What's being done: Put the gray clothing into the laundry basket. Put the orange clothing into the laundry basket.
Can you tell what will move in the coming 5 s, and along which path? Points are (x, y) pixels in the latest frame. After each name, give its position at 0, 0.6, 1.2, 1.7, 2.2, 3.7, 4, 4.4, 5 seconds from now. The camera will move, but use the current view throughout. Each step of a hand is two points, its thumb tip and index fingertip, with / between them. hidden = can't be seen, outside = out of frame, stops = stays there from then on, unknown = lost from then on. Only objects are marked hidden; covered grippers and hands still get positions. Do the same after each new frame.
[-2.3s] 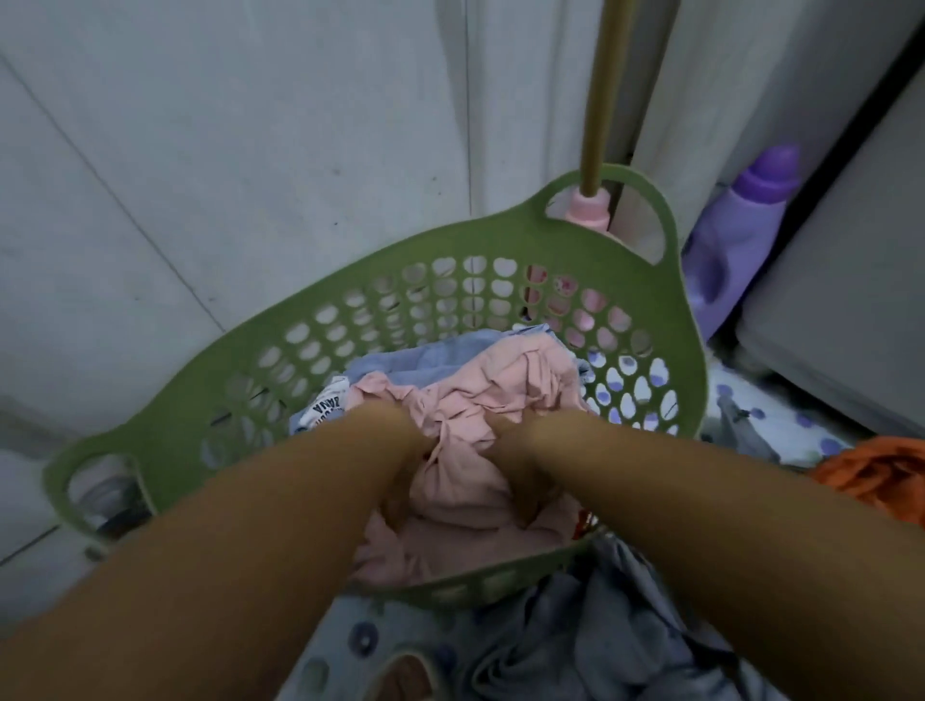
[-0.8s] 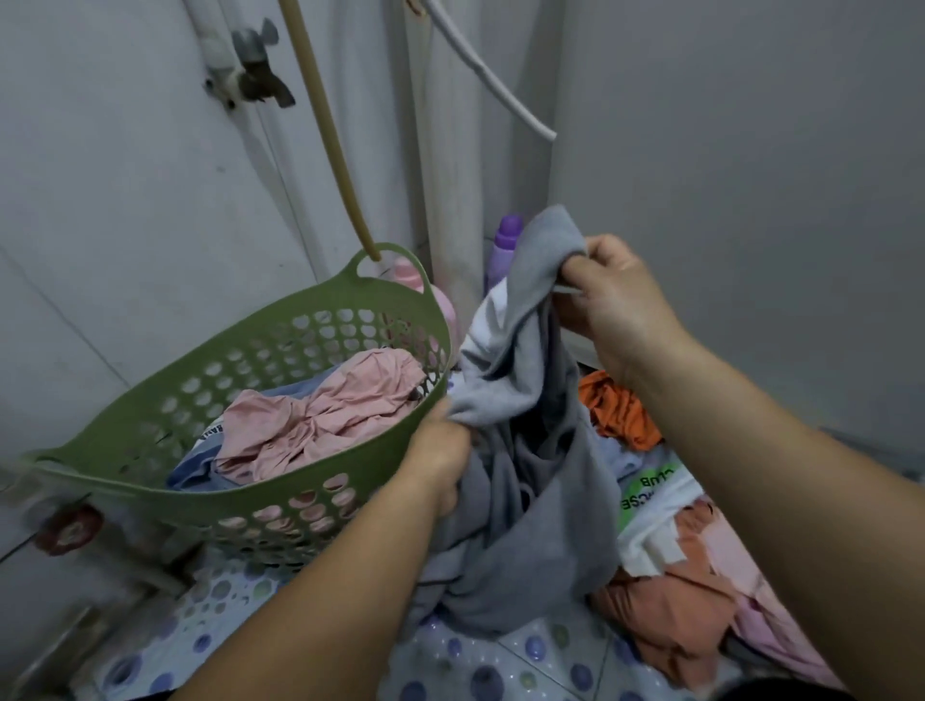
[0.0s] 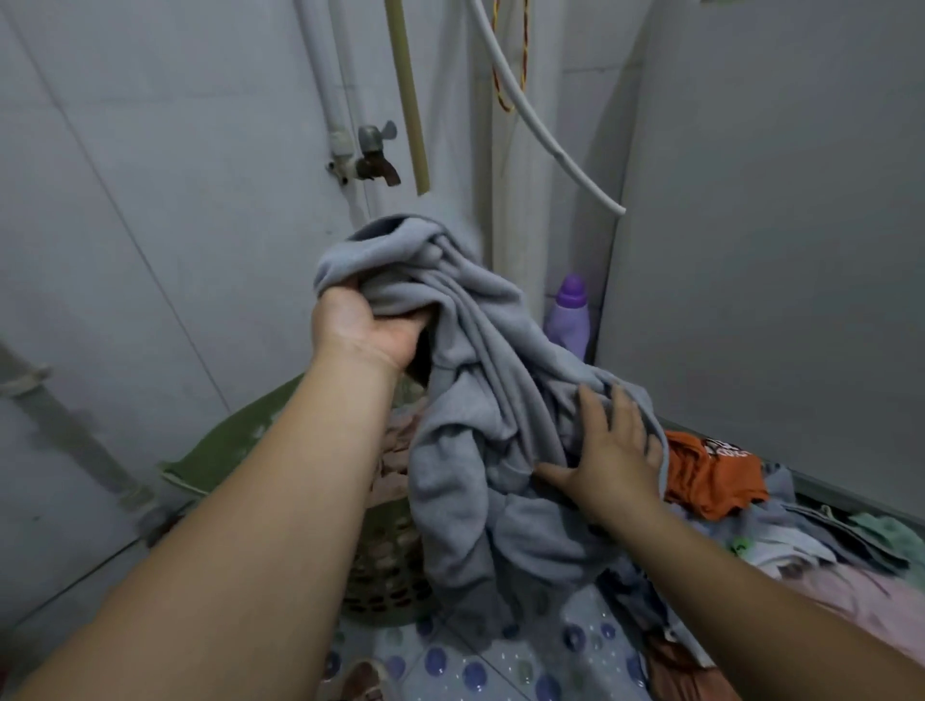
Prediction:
large gray sweatshirt: (499, 405) (483, 470) (468, 440) (402, 337) (390, 437) (383, 433) (363, 437) (354, 430) (409, 445)
bright orange printed shirt: (714, 474) (714, 474) (714, 474) (714, 474) (714, 474) (714, 474) (714, 474) (714, 474) (672, 472)
left hand: (367, 255)/(398, 238) (495, 480)/(464, 392) (459, 460)/(470, 453) (314, 347)/(324, 335) (360, 439)/(364, 420) (399, 485)/(433, 469) (395, 499)/(416, 511) (423, 411)/(427, 406) (571, 399)/(566, 388)
right hand: (532, 456)/(586, 378) (541, 462)/(604, 396) (522, 478)/(530, 456) (403, 328)/(407, 304) (413, 451)/(439, 459) (529, 413)/(517, 387) (441, 390)/(431, 379) (490, 421)/(469, 426) (719, 490)/(696, 481)

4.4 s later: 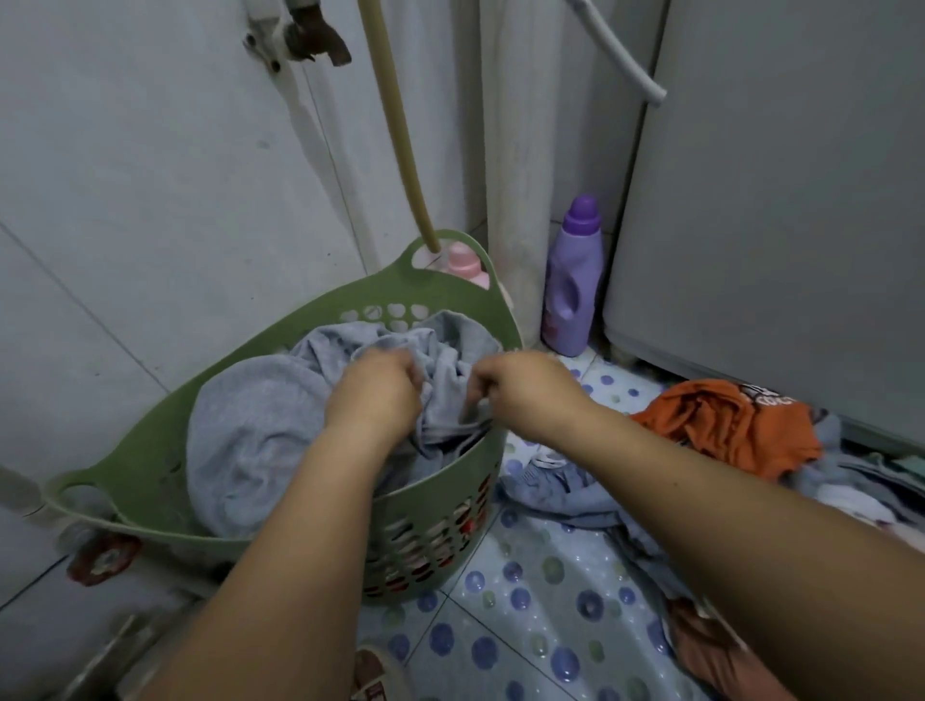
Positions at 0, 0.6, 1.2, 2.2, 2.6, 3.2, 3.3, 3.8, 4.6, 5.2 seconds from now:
large gray sweatshirt: (325, 405) (245, 437) stops
bright orange printed shirt: (730, 426) (713, 422) (732, 416) (614, 422) (629, 397) (389, 291) (365, 376) (323, 366) (303, 395) (303, 395)
light blue garment: (567, 494) (567, 494) (567, 494) (695, 476) (705, 409) (529, 409) (526, 434) (532, 472) (526, 369) (426, 362)
left hand: (408, 380)/(413, 372) (596, 356)/(588, 340) (711, 460)/(686, 374) (583, 366)/(578, 364) (605, 332)/(627, 327) (370, 192)/(396, 161) (380, 301)/(357, 284) (438, 389)/(448, 332) (397, 429)/(416, 411) (400, 346)/(412, 312)
right hand: (494, 390)/(468, 396) (774, 455)/(743, 442) (755, 381)/(771, 387) (711, 467)/(743, 463) (740, 328)/(733, 328) (446, 132)/(421, 132) (390, 221)/(395, 265) (564, 457)/(594, 425) (593, 311)/(594, 284) (461, 379)/(422, 368)

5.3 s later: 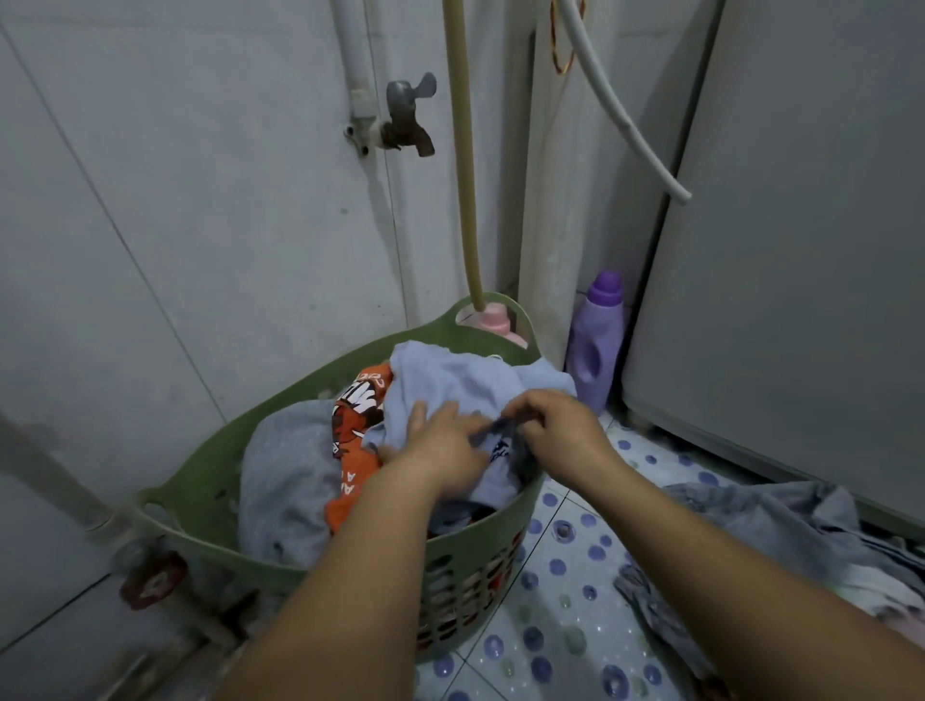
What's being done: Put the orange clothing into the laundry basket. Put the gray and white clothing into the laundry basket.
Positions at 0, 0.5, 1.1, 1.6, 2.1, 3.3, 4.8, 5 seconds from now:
light blue garment: (462, 405) (459, 412) (473, 408) (497, 437) stops
gray garment with green cartoon print: (766, 535) (766, 535) (766, 535) (777, 566) (817, 543) (745, 453) (698, 271) (501, 247)
white garment: (874, 593) (874, 593) (874, 593) (874, 593) (874, 593) (788, 592) outside (774, 299)
left hand: (473, 446)/(491, 416) (470, 486)/(479, 441) (492, 463)/(475, 460) (725, 474)/(730, 468) (813, 604)/(763, 555) (639, 420)/(633, 413) (522, 245)/(511, 212) (348, 230)/(344, 215)
right hand: (534, 422)/(502, 409) (584, 393)/(572, 387) (564, 428)/(529, 434) (839, 540)/(822, 526) (819, 552)/(830, 566) (779, 566)/(758, 516) (884, 300)/outside (771, 243)/(810, 240)

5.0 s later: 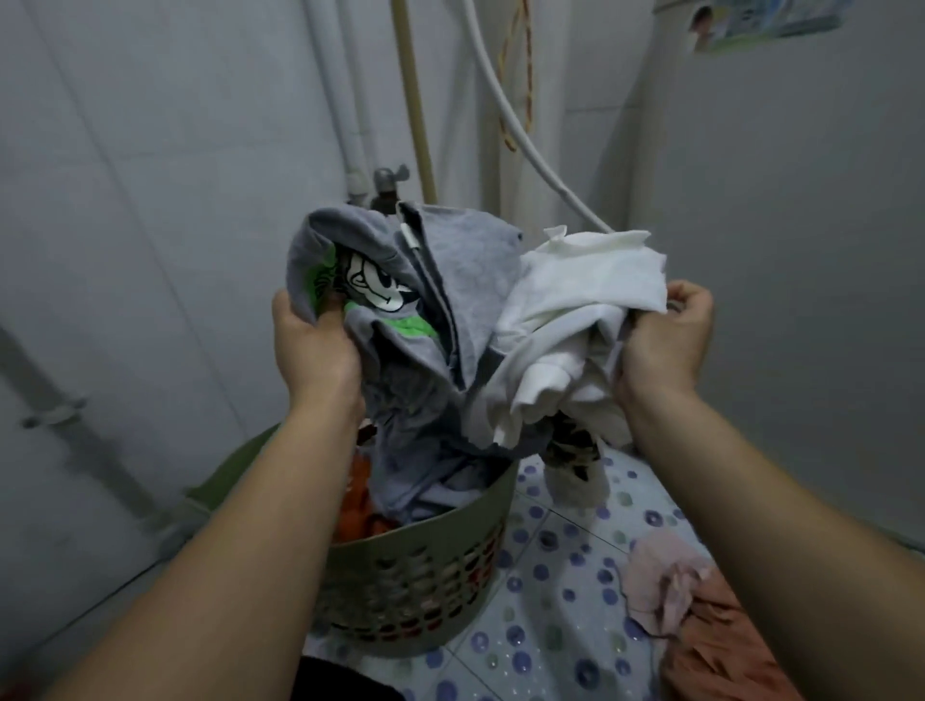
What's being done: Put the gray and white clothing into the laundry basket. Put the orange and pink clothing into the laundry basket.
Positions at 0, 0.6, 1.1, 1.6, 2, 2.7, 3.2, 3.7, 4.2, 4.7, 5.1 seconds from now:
gray garment with green cartoon print: (405, 311) (307, 462) (351, 507) (351, 507) (351, 507) (351, 507) hidden hidden hidden hidden hidden
white garment: (567, 335) (436, 304) (339, 393) (362, 427) (381, 445) (379, 436) (362, 448) (366, 450) (485, 448) stops
salmon orange garment: (723, 650) (723, 650) (723, 650) (723, 650) (723, 650) (723, 650) (723, 650) (723, 650) (723, 650) (789, 685) (768, 672)
left hand: (335, 292)/(330, 284) (348, 535)/(354, 487) (231, 423)/(239, 406) (376, 477)/(367, 440) (405, 500)/(386, 462) (412, 504)/(392, 466) (415, 500)/(389, 471) (408, 509)/(442, 442) (583, 454)/(605, 384) (763, 657)/(792, 630) (748, 700)/(741, 631)
right hand: (642, 290)/(659, 289) (506, 244)/(519, 238) (373, 340)/(367, 323) (399, 411)/(384, 414) (523, 398)/(539, 428) (438, 387)/(439, 383) (427, 406)/(441, 392) (442, 452)/(450, 451) (689, 447)/(680, 446) (823, 693)/(814, 668) (759, 683)/(758, 675)

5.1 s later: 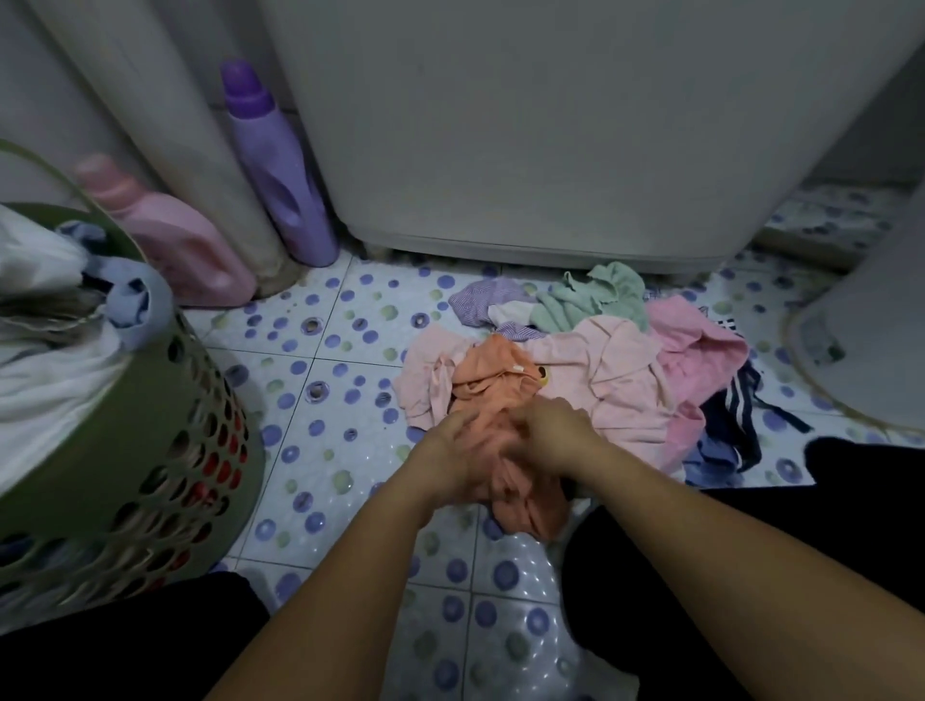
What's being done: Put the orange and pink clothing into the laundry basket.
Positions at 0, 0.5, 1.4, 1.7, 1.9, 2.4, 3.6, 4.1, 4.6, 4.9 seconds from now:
salmon orange garment: (503, 434) (484, 278) (455, 389) (388, 348) (283, 312) outside outside (40, 426) (88, 475) (76, 465)
pale pink printed garment: (600, 379) (600, 379) (556, 339) (467, 236) (323, 169) hidden outside (13, 387) (56, 427) (48, 417)
left hand: (489, 467)/(483, 406) (466, 351)/(474, 350) (404, 299)/(391, 304) (319, 218)/(321, 227) (138, 96)/(202, 121) unknown
right hand: (504, 439)/(505, 430) (576, 190)/(532, 188) (572, 285)/(575, 290) (498, 161)/(503, 167) (365, 41)/(365, 47) unknown

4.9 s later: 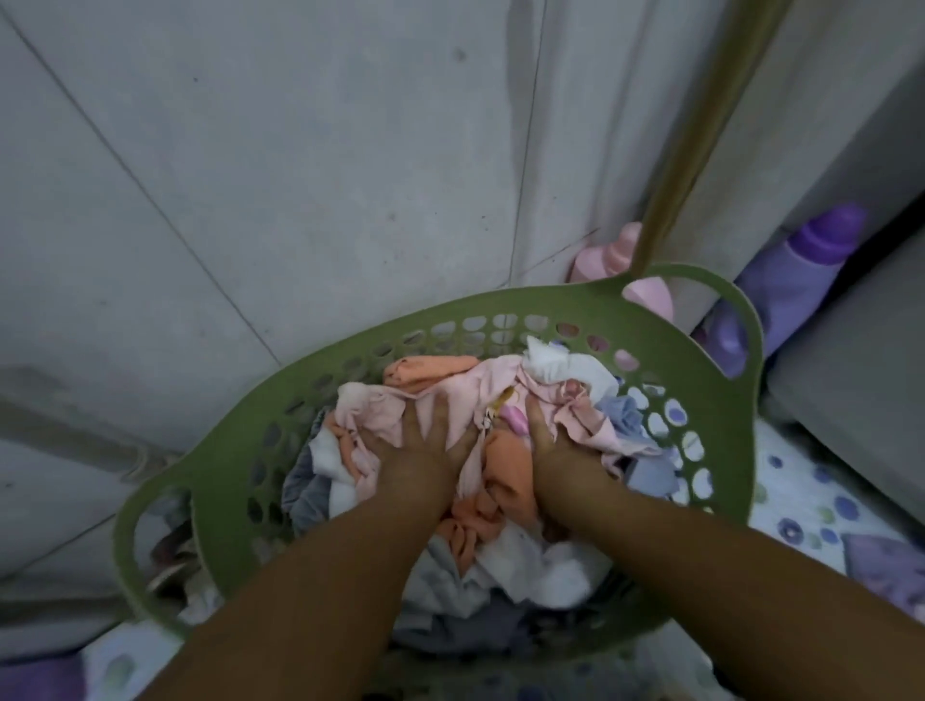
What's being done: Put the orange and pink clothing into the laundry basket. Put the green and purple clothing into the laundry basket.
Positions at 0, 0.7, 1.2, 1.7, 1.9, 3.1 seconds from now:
salmon orange garment: (491, 491) (498, 436) stops
pale pink printed garment: (470, 408) (509, 349) stops
left hand: (441, 473)/(476, 417) (869, 573)/(845, 509) outside outside outside outside
right hand: (511, 488)/(528, 391) outside outside outside outside outside

